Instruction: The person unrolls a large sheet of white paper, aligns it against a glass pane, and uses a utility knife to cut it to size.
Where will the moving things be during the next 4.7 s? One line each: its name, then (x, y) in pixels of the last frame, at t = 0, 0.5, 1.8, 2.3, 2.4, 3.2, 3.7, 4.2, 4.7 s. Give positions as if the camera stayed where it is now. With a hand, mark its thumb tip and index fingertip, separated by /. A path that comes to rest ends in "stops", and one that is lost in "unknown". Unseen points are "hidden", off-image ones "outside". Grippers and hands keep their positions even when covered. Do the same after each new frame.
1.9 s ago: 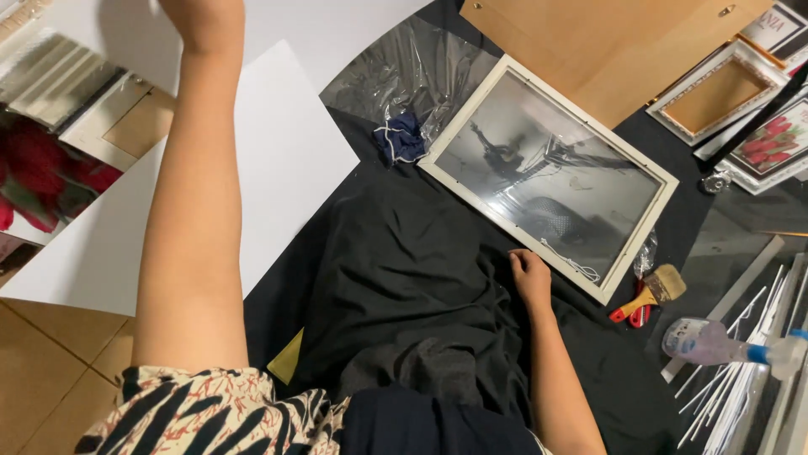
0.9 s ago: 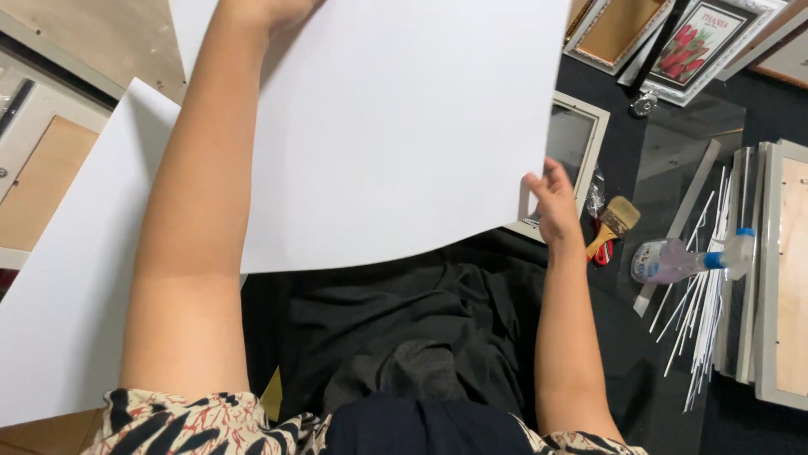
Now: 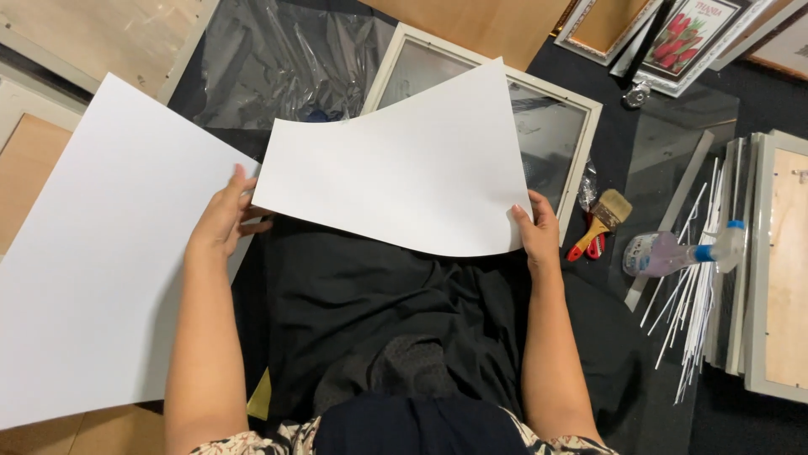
white glossy paper sheet with dark printed side: (398, 174) (510, 128) (481, 135) (481, 138) (482, 137) (483, 139) (481, 139) (479, 138) (483, 143)
left hand: (241, 171)/(262, 182) (368, 139)/(366, 118) (358, 162)/(359, 148) (358, 164)/(360, 149) (357, 164)/(361, 150) (361, 161)/(362, 148) (360, 160)/(360, 148) (357, 155)/(359, 143) (353, 157)/(358, 145)
right hand: (515, 206)/(523, 191) (618, 208)/(633, 198) (571, 218)/(587, 208) (568, 225)/(584, 216) (568, 226)/(585, 217) (562, 231)/(579, 217) (557, 232)/(570, 218) (562, 225)/(569, 221) (575, 223)/(583, 213)

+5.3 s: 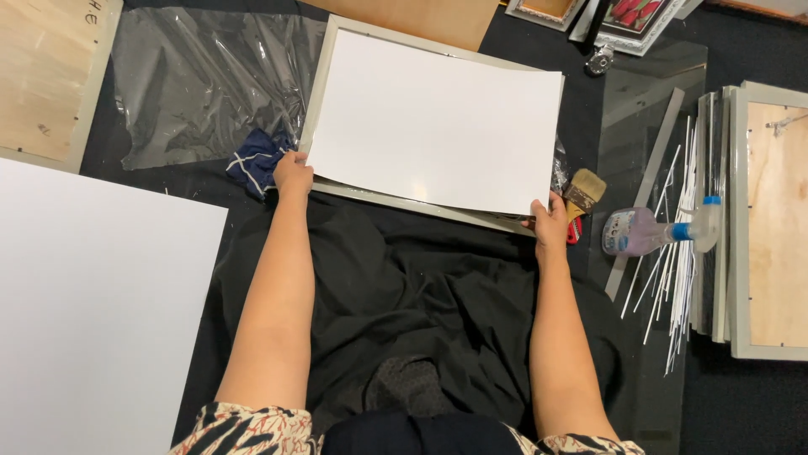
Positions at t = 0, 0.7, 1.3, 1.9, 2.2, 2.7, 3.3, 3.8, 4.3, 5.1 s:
left hand: (306, 168)/(304, 157) (284, 154)/(277, 144) (333, 208)/(327, 176) (336, 218)/(325, 175) (335, 216)/(325, 174) (336, 211)/(325, 174) (335, 203)/(322, 173) (337, 200)/(323, 175) (334, 212)/(327, 178) (338, 216)/(334, 176)

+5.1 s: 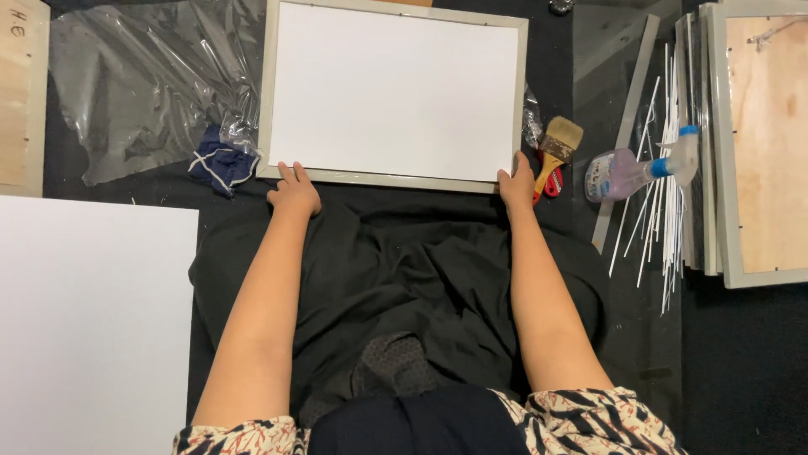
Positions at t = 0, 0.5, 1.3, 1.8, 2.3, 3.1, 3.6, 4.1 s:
white glossy paper sheet with dark printed side: (394, 92) (392, 97) (395, 99) (394, 104) (399, 126) (401, 137) (404, 108) (446, 115)
left hand: (306, 208)/(295, 165) (299, 189)/(288, 159) (279, 157)/(268, 135) (277, 147)/(266, 126) (280, 140)/(269, 141) (276, 133)/(277, 136) (274, 122)/(267, 101) (357, 134)/(362, 127)
right hand: (500, 171)/(516, 153) (504, 164)/(516, 152) (509, 164)/(520, 153) (517, 162)/(529, 147) (512, 167)/(526, 162) (524, 154)/(520, 152) (522, 153)/(523, 142) (510, 163)/(489, 152)

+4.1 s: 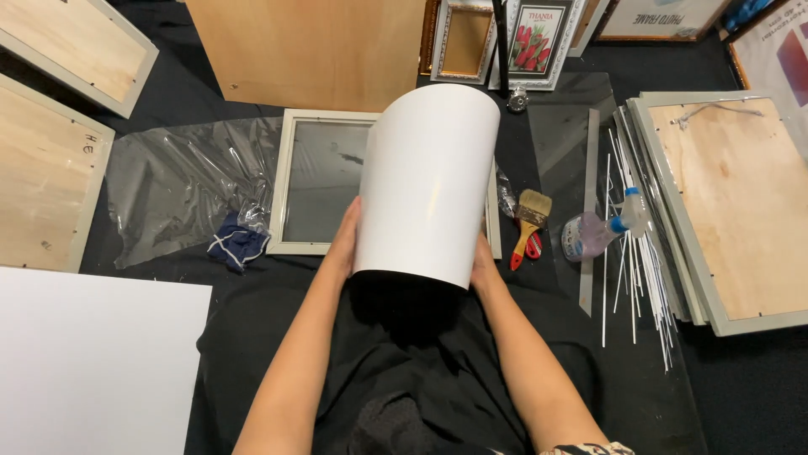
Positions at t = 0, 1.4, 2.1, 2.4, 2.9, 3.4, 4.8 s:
white glossy paper sheet with dark printed side: (427, 183) (389, 224) (383, 210) (385, 210) (391, 214) (400, 141) (430, 247)
left hand: (354, 200)/(359, 198) (367, 235)/(341, 219) (363, 219)/(344, 216) (365, 219)/(344, 217) (367, 218)/(347, 214) (350, 214)/(342, 212) (368, 240)/(382, 230)
right hand: (486, 218)/(468, 212) (438, 235)/(444, 221) (450, 222)/(449, 215) (457, 216)/(448, 215) (437, 231)/(442, 220) (457, 202)/(455, 198) (482, 224)/(473, 228)

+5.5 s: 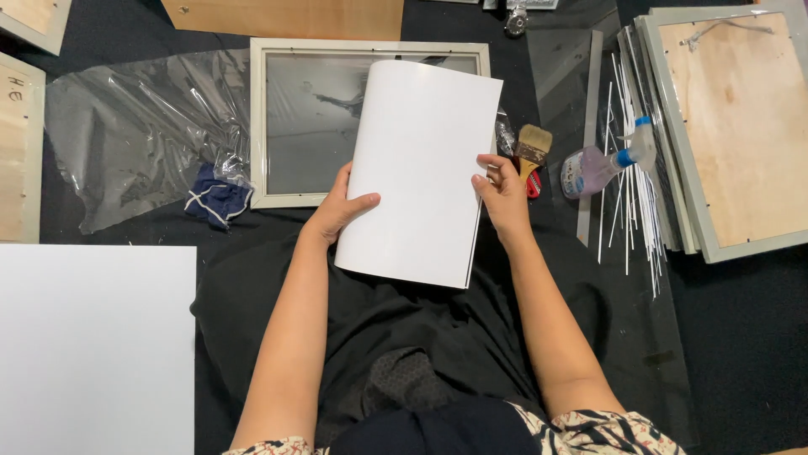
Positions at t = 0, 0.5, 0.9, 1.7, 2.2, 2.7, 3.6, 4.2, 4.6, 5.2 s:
white glossy paper sheet with dark printed side: (417, 174) (417, 178) (442, 171) (435, 167) (457, 164) (455, 157) (621, 158) (601, 163) (604, 160) (592, 158)
clear spray bottle with blue nozzle: (600, 167) (600, 167) (600, 167) (620, 155) (493, 21) (456, 11) stops
paintbrush with red-tipped wooden handle: (530, 155) (530, 155) (530, 155) (530, 155) (530, 155) (530, 155) (530, 155) (519, 182) (505, 118) (504, 123)
red utility knife: (533, 185) (533, 185) (533, 185) (533, 185) (533, 185) (533, 185) (533, 185) (533, 185) (533, 185) (483, 184)
left hand: (378, 195)/(360, 164) (380, 197)/(360, 165) (417, 190)/(387, 154) (612, 176)/(611, 154) (487, 16)/(473, 4) (445, 19)/(422, 10) (505, 172)/(504, 168) (525, 162)/(516, 136) (515, 129)/(493, 107) (540, 197)/(531, 165)
right hand: (475, 180)/(480, 159) (474, 179)/(488, 160) (496, 181)/(495, 175) (474, 174)/(473, 173) (490, 169)/(484, 166) (494, 166)/(488, 162) (650, 195)/(653, 191) (629, 205)/(630, 206) (633, 202)/(633, 203) (625, 198)/(625, 197)

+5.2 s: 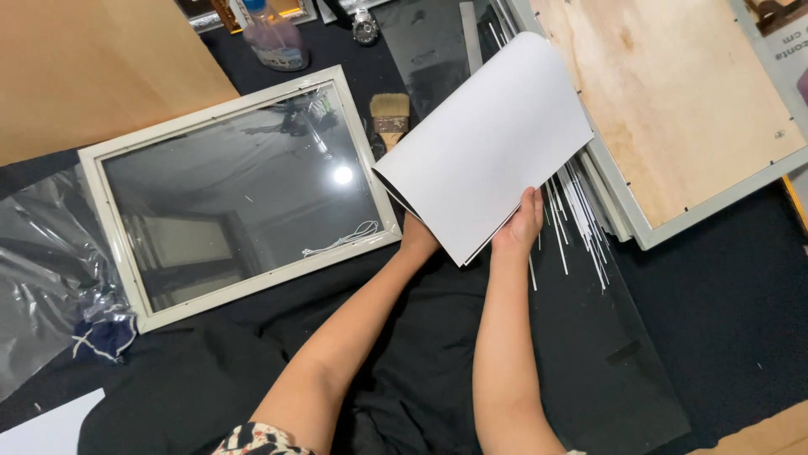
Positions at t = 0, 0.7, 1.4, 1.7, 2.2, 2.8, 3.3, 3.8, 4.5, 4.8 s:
white glossy paper sheet with dark printed side: (486, 147) (473, 163) (410, 142) (409, 148) (412, 154) (407, 160) (407, 151) (406, 146) stops
red utility knife: (365, 222) (287, 253) (482, 155) (540, 182) (512, 203) (512, 203) (572, 250) (560, 254) stops
long steel ruler: (473, 51) (473, 51) (473, 51) (473, 51) (473, 51) (473, 51) (473, 51) (491, 147) (485, 141) (483, 138)
left hand: (439, 210)/(420, 176) (311, 271)/(298, 239) (484, 203)/(496, 159) (532, 210)/(543, 193) (484, 160)/(486, 147) (458, 175)/(462, 153) (458, 192)/(460, 147) (459, 183)/(458, 140) (459, 174)/(457, 128) (460, 174)/(457, 129)
right hand: (531, 185)/(535, 180) (532, 188)/(537, 182) (464, 155)/(469, 149) (464, 159)/(468, 155) (460, 165)/(468, 155) (460, 177)/(465, 161) (516, 237)/(519, 231) (461, 197)/(463, 174) (480, 202)/(500, 198) (488, 198)/(503, 189)

